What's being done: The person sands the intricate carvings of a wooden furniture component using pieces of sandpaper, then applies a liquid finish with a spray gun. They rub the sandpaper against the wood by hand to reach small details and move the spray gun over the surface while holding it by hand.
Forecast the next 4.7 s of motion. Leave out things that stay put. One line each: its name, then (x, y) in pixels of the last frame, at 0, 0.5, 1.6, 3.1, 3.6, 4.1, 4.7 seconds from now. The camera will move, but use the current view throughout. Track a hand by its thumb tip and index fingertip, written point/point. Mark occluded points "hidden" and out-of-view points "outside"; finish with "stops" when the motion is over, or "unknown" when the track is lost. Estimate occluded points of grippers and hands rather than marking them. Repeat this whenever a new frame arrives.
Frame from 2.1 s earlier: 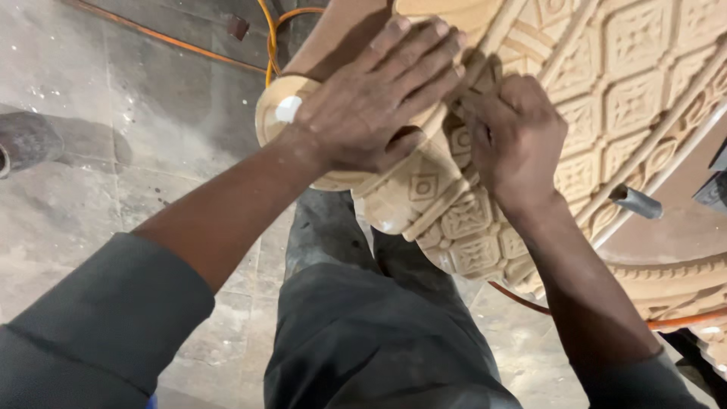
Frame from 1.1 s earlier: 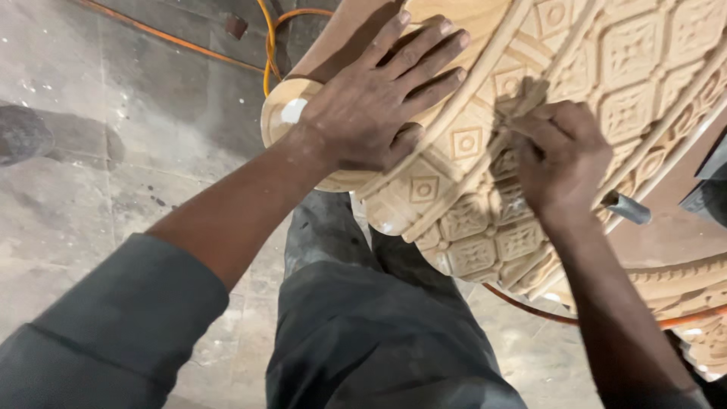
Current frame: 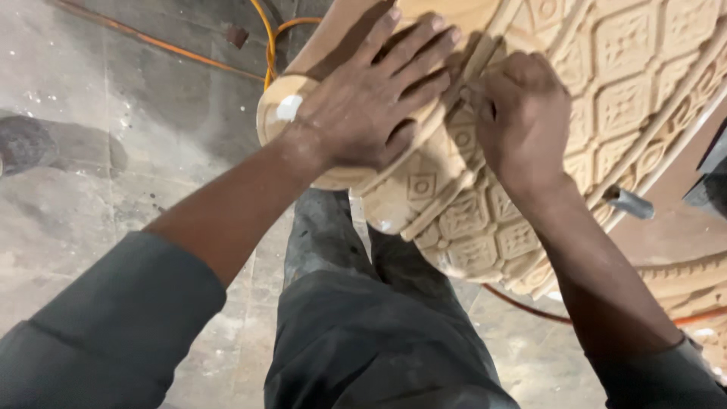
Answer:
small folded gray sandpaper piece: (482, 105) (554, 86) (538, 91) (514, 57) (536, 47) outside (609, 13)
left hand: (414, 122)/(444, 72) (473, 59)/(493, 16) (449, 52)/outside (456, 44)/outside (457, 43)/outside (453, 46)/outside (449, 46)/outside
right hand: (476, 95)/(483, 96) (537, 76)/(542, 71) (548, 78)/(535, 87) (521, 49)/(510, 45) (545, 37)/(520, 47) (572, 3)/outside outside

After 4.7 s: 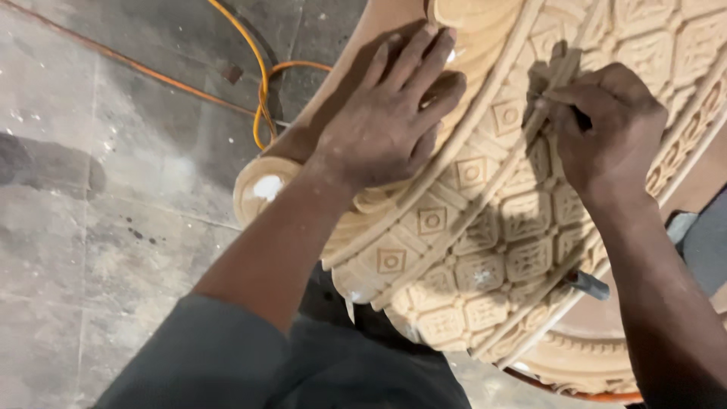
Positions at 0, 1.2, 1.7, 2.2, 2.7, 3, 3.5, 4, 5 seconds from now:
small folded gray sandpaper piece: (568, 110) (583, 71) (540, 68) (622, 102) (700, 134) (635, 82) (560, 77) (566, 90) (551, 25)
left hand: (431, 121)/(458, 82) (430, 119)/(459, 71) (441, 123)/(463, 71) (440, 114)/(462, 68) (445, 125)/(466, 82) (480, 34)/outside (486, 23)/outside (485, 17)/outside (482, 14)/outside
right hand: (546, 96)/(552, 94) (555, 59)/(556, 62) (552, 59)/(541, 59) (566, 67)/(568, 70) outside/(708, 87) (624, 78)/(631, 77) (540, 76)/(541, 59) (552, 72)/(550, 72) (568, 20)/(553, 10)

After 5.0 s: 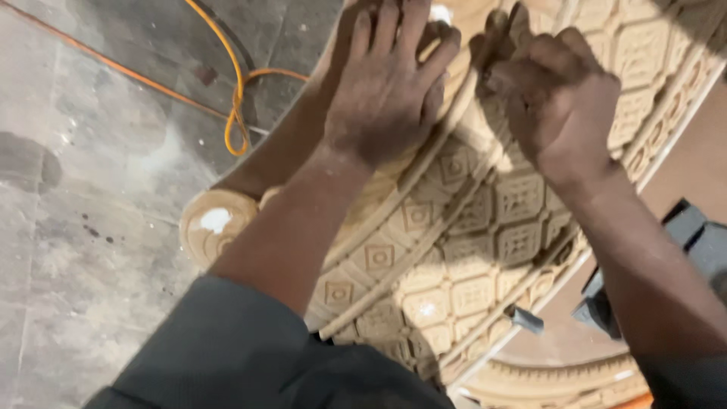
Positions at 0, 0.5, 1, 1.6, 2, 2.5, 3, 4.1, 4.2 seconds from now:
small folded gray sandpaper piece: (505, 89) (528, 74) (551, 104) (592, 71) (577, 37) (562, 24) (538, 23) (529, 21) (563, 32)
left hand: (438, 72)/(452, 33) (429, 82)/(444, 43) (434, 83)/(448, 41) (435, 90)/(449, 44) (439, 100)/(460, 36) (423, 93)/(449, 36) (427, 97)/(449, 38) (424, 91)/(451, 35) (426, 99)/(449, 39)
right hand: (522, 86)/(507, 75) (532, 75)/(528, 69) (536, 79)/(531, 82) (544, 68)/(558, 65) (554, 34)/(560, 25) (531, 25)/(535, 23) (527, 25)/(522, 16) (516, 23)/(522, 31) (539, 14)/(546, 18)

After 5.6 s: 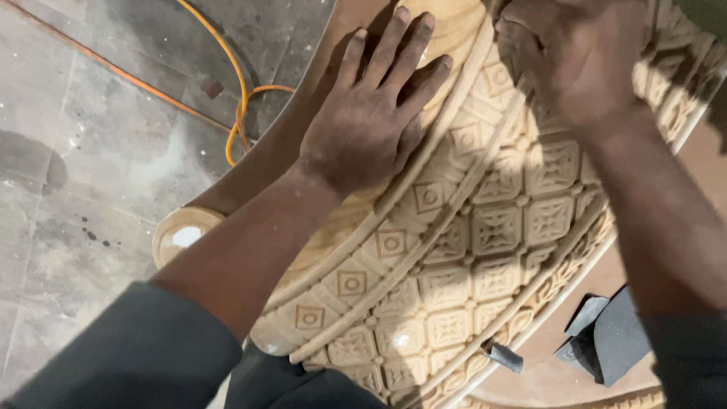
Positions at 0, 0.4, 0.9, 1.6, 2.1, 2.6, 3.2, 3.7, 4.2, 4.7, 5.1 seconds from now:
small folded gray sandpaper piece: (523, 30) (541, 19) outside outside hidden hidden outside outside hidden hidden hidden
left hand: (424, 119)/(446, 60) (426, 118)/(450, 58) (433, 114)/(456, 53) (433, 116)/(453, 54) (439, 123)/(457, 62) (431, 111)/(454, 56) (438, 126)/(460, 63) (445, 126)/(465, 63) (447, 135)/(469, 66) (450, 133)/(472, 69) (446, 124)/(466, 67)
right hand: (529, 27)/(525, 21) (543, 32)/(550, 16) outside outside outside outside outside outside outside outside outside

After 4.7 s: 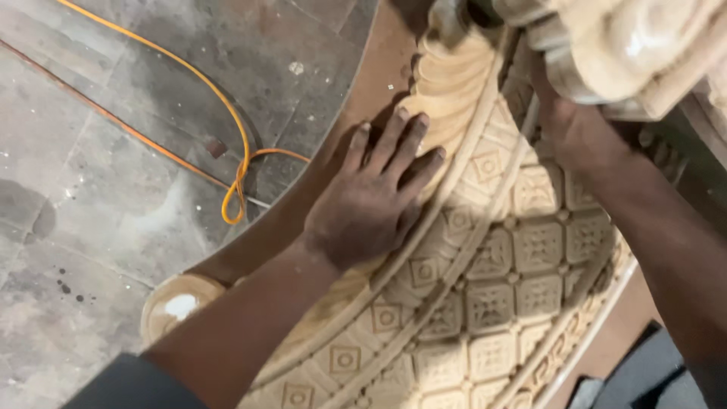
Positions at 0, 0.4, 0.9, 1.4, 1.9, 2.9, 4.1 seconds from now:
small folded gray sandpaper piece: hidden hidden hidden (533, 80) (509, 62) (473, 372) (452, 115)
left hand: (420, 205)/(438, 152) (415, 197)/(432, 151) (419, 199)/(437, 152) (420, 204)/(435, 150) (425, 203)/(438, 148) (421, 200)/(446, 150) (469, 135)/(474, 106)
right hand: (571, 50)/(567, 38) (565, 70)/(534, 70) (508, 71)/(519, 43) (528, 88)/(540, 60) (528, 93)/(507, 61) (496, 377)/(497, 342) (529, 223)/(574, 216)

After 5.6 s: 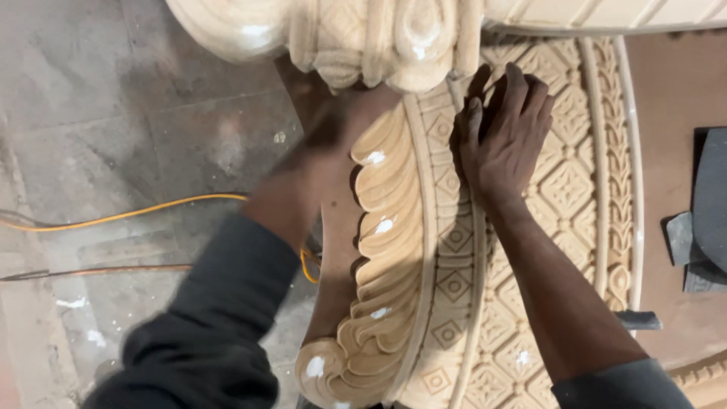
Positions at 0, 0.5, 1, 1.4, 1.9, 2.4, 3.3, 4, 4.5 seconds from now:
small folded gray sandpaper piece: hidden hidden hidden hidden hidden hidden (445, 185) (444, 128) (447, 131)
right hand: (471, 105)/(508, 70) (470, 106)/(513, 69) (463, 104)/(508, 69) (460, 101)/(506, 65) (464, 104)/(503, 68) (461, 105)/(499, 70) (465, 166)/(446, 161) (425, 112)/(438, 89) (429, 115)/(425, 92)

